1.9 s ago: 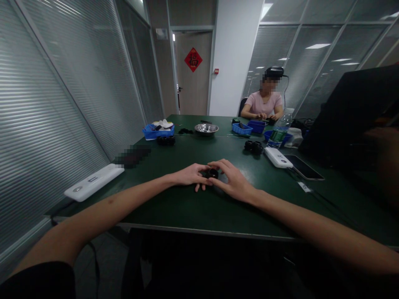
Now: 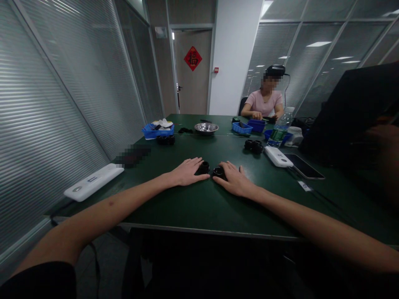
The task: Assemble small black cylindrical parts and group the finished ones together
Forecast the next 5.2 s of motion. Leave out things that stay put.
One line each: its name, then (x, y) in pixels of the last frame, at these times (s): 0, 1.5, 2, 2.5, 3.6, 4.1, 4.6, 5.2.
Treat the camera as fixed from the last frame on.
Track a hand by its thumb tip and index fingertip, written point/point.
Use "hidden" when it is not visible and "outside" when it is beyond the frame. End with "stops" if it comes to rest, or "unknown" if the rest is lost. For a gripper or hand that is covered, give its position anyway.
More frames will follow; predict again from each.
small black cylindrical part: (203, 169) (204, 169) (205, 170) (206, 170) (204, 175) (245, 150) (247, 151) (250, 148)
small black cylindrical part: (219, 173) hidden (217, 173) (219, 169) (211, 173) (248, 147) (249, 147) hidden

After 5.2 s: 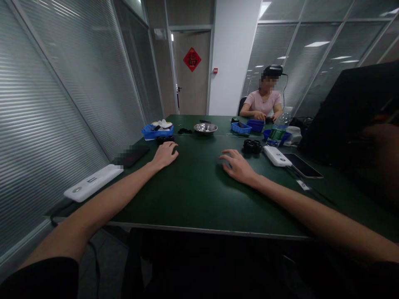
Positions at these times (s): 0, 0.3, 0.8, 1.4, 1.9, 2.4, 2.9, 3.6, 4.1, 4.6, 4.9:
small black cylindrical part: (171, 139) (171, 139) (173, 137) (210, 166) (208, 171) stops
left hand: (179, 152)/(179, 146) (171, 141)/(170, 135) (175, 140)/(174, 138) (211, 172)/(212, 166) (212, 182)/(215, 168) (211, 185)/(210, 178) (211, 182)/(211, 178) (210, 181)/(211, 178) (211, 180)/(212, 178) stops
right hand: (225, 165)/(219, 159) (212, 180)/(205, 176) (210, 183)/(203, 180) (213, 170)/(212, 164) (212, 175)/(212, 168) (214, 179)/(211, 172) (215, 180)/(213, 171) (216, 182)/(213, 174) (217, 182)/(213, 173) (216, 183)/(212, 173) (215, 179)/(213, 171)

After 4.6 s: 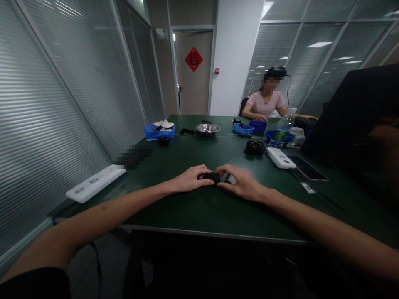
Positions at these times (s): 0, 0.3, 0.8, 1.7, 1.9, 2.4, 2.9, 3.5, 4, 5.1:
left hand: (214, 182)/(214, 179) (214, 180)/(214, 177) (214, 181)/(215, 179) (214, 181)/(215, 179) (214, 181)/(215, 179) (214, 181)/(215, 179) (214, 181)/(215, 179) (213, 182)/(215, 180) (215, 189)/(223, 181) (212, 189)/(221, 182)
right hand: (220, 185)/(216, 175) (218, 181)/(216, 173) (220, 183)/(216, 173) (219, 183)/(216, 174) (220, 185)/(216, 175) (220, 185)/(216, 175) (220, 186)/(216, 175) (219, 187)/(216, 176) (215, 191)/(209, 176) (214, 197)/(199, 188)

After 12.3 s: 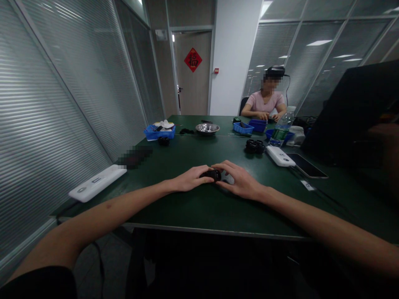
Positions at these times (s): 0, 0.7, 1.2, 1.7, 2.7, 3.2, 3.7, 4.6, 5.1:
left hand: (214, 179)/(215, 177) (214, 182)/(213, 172) (213, 180)/(211, 170) (214, 180)/(214, 172) stops
right hand: (220, 184)/(212, 169) (221, 181)/(213, 170) (221, 181)/(213, 170) (221, 181)/(213, 170) (219, 176)/(218, 174) (219, 178)/(217, 176) (219, 178)/(217, 178) (219, 179)/(218, 179) (218, 176)/(218, 170)

